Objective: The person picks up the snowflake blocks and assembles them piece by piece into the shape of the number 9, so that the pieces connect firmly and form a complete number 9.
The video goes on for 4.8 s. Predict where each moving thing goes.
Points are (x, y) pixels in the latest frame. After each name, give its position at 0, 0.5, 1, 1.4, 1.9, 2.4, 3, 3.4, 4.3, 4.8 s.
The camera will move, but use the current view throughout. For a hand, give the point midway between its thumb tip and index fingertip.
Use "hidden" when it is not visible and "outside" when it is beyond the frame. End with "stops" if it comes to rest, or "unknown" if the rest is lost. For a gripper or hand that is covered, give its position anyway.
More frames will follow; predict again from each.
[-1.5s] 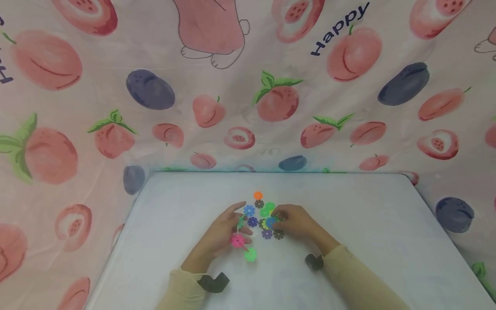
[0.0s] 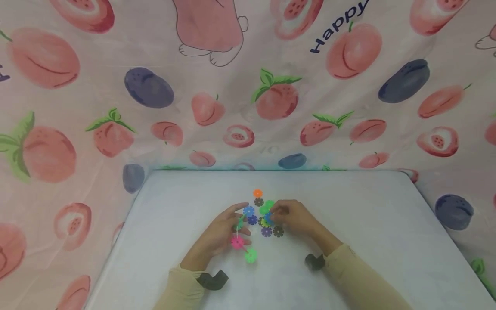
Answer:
blue snowflake block: (268, 218) (265, 215) (263, 213) (261, 214) (261, 215) (260, 215) (258, 213) (253, 209) stops
dark blue snowflake block: (253, 220) (253, 220) (253, 220) (253, 220) (253, 220) (253, 220) (253, 220) (253, 220) (253, 220) (259, 213)
right hand: (271, 216) (269, 215) (267, 215) (267, 216) (266, 218) (265, 218) (265, 216) (262, 215) (255, 219) (261, 210)

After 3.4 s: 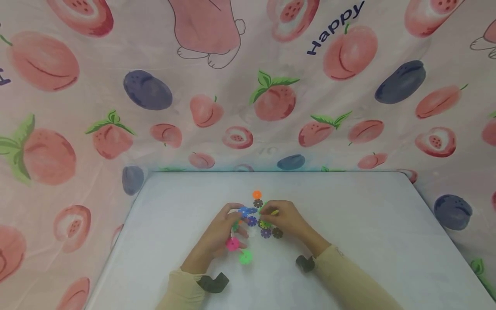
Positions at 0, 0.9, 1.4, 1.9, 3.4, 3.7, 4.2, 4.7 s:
dark blue snowflake block: (252, 221) (252, 221) (258, 214) stops
right hand: (261, 216) (254, 220) (260, 211) (265, 210) (268, 208) (264, 208) stops

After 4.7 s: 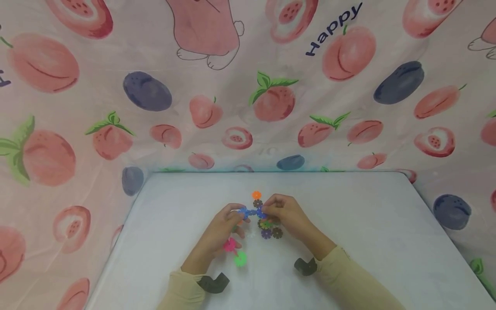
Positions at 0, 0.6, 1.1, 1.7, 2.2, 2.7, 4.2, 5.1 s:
light blue snowflake block: (244, 212) (244, 213) (243, 213) (243, 213) (243, 212) (241, 209) (233, 217) (230, 224)
blue snowflake block: (252, 212) (252, 214) (251, 214) (252, 214) (251, 214) (248, 209) (237, 213) (235, 216)
dark blue snowflake block: (260, 213) (259, 214) (259, 214) (260, 214) (259, 215) (256, 210) (243, 208) (240, 209)
light green snowflake block: hidden hidden hidden hidden hidden hidden (267, 222) (258, 217)
right hand: (263, 210) (263, 211) (262, 211) (262, 211) (261, 211) (261, 207) (269, 222) (259, 217)

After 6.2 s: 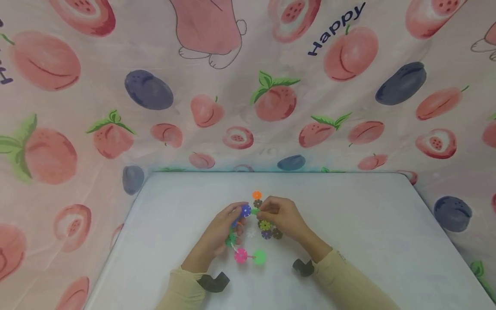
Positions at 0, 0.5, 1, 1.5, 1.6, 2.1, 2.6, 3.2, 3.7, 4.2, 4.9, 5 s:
mint green snowflake block: hidden hidden hidden hidden hidden hidden hidden (273, 220) (265, 215) (260, 214) (257, 215) (256, 215)
right hand: (259, 214) (259, 216) (262, 219) (261, 218) (261, 217) (261, 211) (268, 212) (274, 221) (268, 215) (263, 212) stops

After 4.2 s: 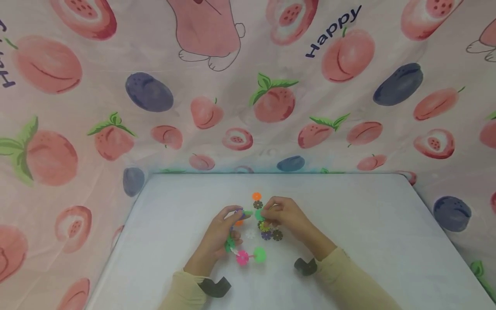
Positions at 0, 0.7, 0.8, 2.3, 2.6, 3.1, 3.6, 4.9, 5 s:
mint green snowflake block: (260, 215) (256, 216) (256, 216) (253, 209) stops
white snowflake block: hidden hidden hidden hidden (271, 220) (271, 220) (273, 221) (260, 209) (260, 209)
right hand: (263, 213) (260, 215) (260, 215) (267, 212) (273, 220) (275, 224) (277, 224) (262, 213) (262, 213)

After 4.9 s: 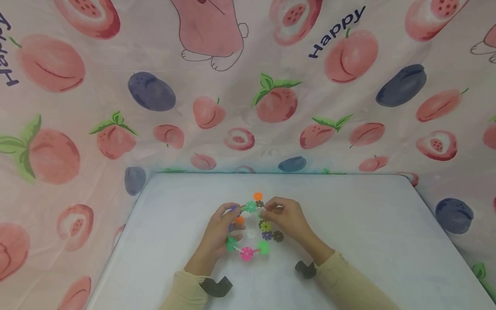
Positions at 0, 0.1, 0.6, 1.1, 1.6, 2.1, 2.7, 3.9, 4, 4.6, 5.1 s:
dark blue snowflake block: (233, 209) (234, 209) (234, 216) (232, 221) hidden hidden (232, 222) stops
mint green snowflake block: (251, 207) (252, 207) (254, 209) (250, 214) (246, 211) (241, 206) stops
white snowflake block: (261, 209) (261, 209) (261, 211) (257, 213) (256, 211) (250, 206) stops
brown snowflake block: (278, 236) (278, 236) (278, 236) (278, 236) (278, 236) (278, 236) (278, 234) (267, 215) (265, 214) (260, 211) (260, 212)
left hand: (242, 206) (242, 207) (248, 212) (250, 214) (246, 210) (240, 207) (240, 203) (239, 203) (240, 203) (243, 206) (243, 207)
right hand: (263, 213) (263, 213) (263, 215) (259, 217) (262, 216) (276, 228) (277, 234) (271, 216) (269, 214) (265, 211) (264, 212)

